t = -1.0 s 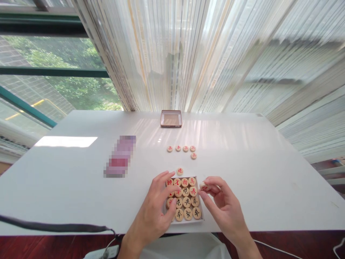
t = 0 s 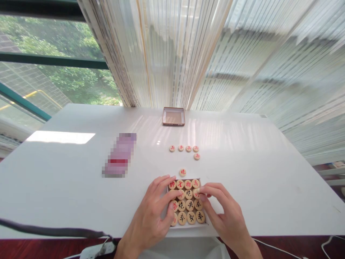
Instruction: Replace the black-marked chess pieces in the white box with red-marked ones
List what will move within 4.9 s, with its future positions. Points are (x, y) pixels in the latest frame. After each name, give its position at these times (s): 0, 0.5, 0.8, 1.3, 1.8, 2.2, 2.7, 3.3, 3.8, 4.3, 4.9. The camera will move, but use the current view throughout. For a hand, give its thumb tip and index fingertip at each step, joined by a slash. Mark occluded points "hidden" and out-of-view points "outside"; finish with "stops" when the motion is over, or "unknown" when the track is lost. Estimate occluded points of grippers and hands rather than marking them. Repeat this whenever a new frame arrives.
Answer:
red cannon chess piece: (197, 193) (197, 193) (204, 191) (203, 193) (196, 201) (197, 201) (190, 196) stops
left hand: (169, 203)/(182, 194) (169, 203)/(181, 193) (170, 203)/(180, 193) (170, 203)/(180, 193) (193, 210)/(197, 200) (194, 210)/(199, 200) (189, 204)/(193, 197) (193, 200)/(196, 201) (190, 198)/(194, 199) (189, 197)/(193, 198) (168, 186)/(173, 181)
right hand: (204, 197)/(199, 192) (205, 196)/(200, 192) (207, 195)/(201, 192) (204, 197)/(201, 189) (202, 205)/(195, 200) (201, 202)/(199, 200) (207, 198)/(203, 198) (208, 193)/(205, 195) (202, 195)/(200, 193) (201, 194)/(198, 193) (200, 203)/(191, 197)

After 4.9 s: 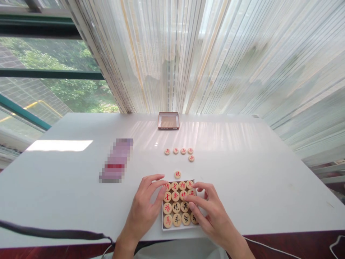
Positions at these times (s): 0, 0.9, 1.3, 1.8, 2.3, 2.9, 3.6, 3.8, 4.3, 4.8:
red cannon chess piece: (178, 175) (178, 175) (178, 175) (178, 175) (178, 175) (178, 175) (180, 163) stops
left hand: (162, 188)/(167, 183) (161, 189)/(164, 178) (170, 142)/(169, 135) (168, 158)/(170, 148) (167, 155)/(170, 151) (168, 156)/(169, 150) (174, 157)/(177, 153) (174, 157)/(177, 152) (180, 167)/(181, 157) (180, 167)/(181, 163)
right hand: (194, 204)/(185, 198) (198, 147)/(195, 146) (202, 143)/(199, 143) (198, 147)/(195, 146) (198, 149)/(194, 148) (193, 171)/(178, 175) (183, 167)/(178, 165) (184, 165)/(180, 163) (189, 161)/(185, 149) (191, 159)/(186, 150)

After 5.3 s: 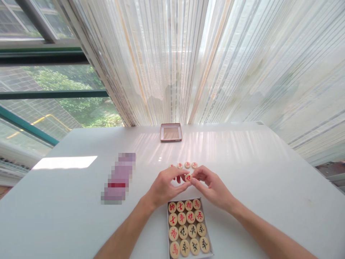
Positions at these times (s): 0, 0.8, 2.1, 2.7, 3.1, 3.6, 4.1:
red cannon chess piece: (188, 178) (189, 178) (196, 183) (198, 230) (190, 235) (186, 236) (184, 232)
left hand: (190, 184)/(190, 175) (189, 180)/(192, 177) (168, 163)/(170, 160) stops
right hand: (192, 178)/(193, 180) (195, 181)/(189, 180) (196, 188)/(190, 183) (199, 230)/(194, 233) (192, 235)/(185, 231) (187, 233)/(187, 238) (187, 231)/(187, 238)

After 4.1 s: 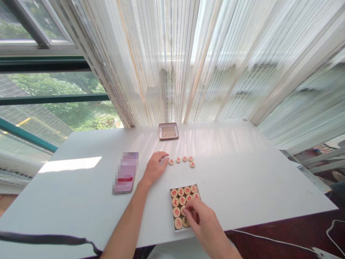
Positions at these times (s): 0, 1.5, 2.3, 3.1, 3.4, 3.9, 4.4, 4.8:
left hand: (167, 159)/(169, 156) (175, 163)/(174, 155) (177, 163)/(178, 156) (172, 165)/(174, 157) (172, 166)/(173, 157) (174, 161)/(175, 157) (175, 152)/(177, 152) (184, 160)/(182, 154)
right hand: (187, 210)/(187, 215) (185, 164)/(182, 158) (192, 158)/(189, 157) (191, 159)/(189, 158) (192, 158)/(190, 157) (194, 157)/(193, 158) (196, 158)/(197, 161) (196, 154)/(195, 157)

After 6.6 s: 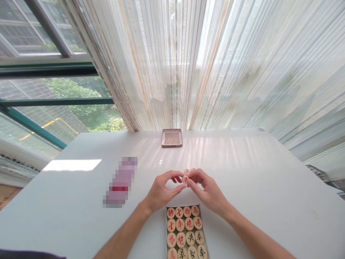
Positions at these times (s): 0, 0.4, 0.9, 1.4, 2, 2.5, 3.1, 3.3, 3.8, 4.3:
red soldier chess piece: (184, 179) (185, 181) (205, 159) (197, 164) (201, 164) (197, 166) (196, 165) (193, 168) (178, 170) (176, 166)
red soldier chess piece: hidden hidden (173, 172) (178, 174) (178, 173) (179, 177) (186, 180) stops
left hand: (185, 185)/(185, 175) (184, 185)/(185, 179) (173, 175)/(174, 170) (178, 177)/(179, 172) (177, 176)/(179, 172) (181, 181)/(182, 177) (187, 183)/(189, 181) (184, 178)/(186, 173) (182, 171)/(181, 168) (179, 170)/(179, 162)
right hand: (189, 181)/(188, 181) (188, 183)/(186, 180) (204, 161)/(205, 156) (197, 168)/(196, 161) (201, 165)/(200, 162) (197, 170)/(196, 163) (196, 169)/(195, 162) (194, 172)/(192, 165) (194, 175)/(189, 169) (197, 173)/(188, 170)

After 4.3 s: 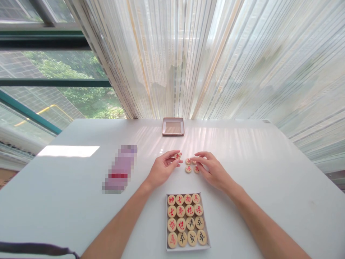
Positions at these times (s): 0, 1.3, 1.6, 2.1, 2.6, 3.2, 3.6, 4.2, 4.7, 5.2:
red soldier chess piece: (177, 155) (185, 168) (183, 166) (188, 168) (188, 167) (188, 168) (186, 169) (189, 167) (198, 164) (199, 159)
left hand: (181, 160)/(181, 151) (187, 174)/(190, 164) (185, 170)/(188, 162) (189, 173)/(189, 166) (187, 172)/(189, 164) (187, 170)/(189, 166) (187, 168)/(186, 167) (187, 171)/(189, 165) (185, 171)/(191, 165) (187, 172)/(191, 170)
right hand: (199, 163)/(190, 160) (198, 165)/(193, 161) (198, 164)/(194, 160) (191, 170)/(191, 170) (192, 169)/(189, 164) (191, 170)/(189, 167) (189, 174)/(188, 170) (191, 171)/(189, 167) (197, 162)/(196, 161) (201, 158)/(199, 155)

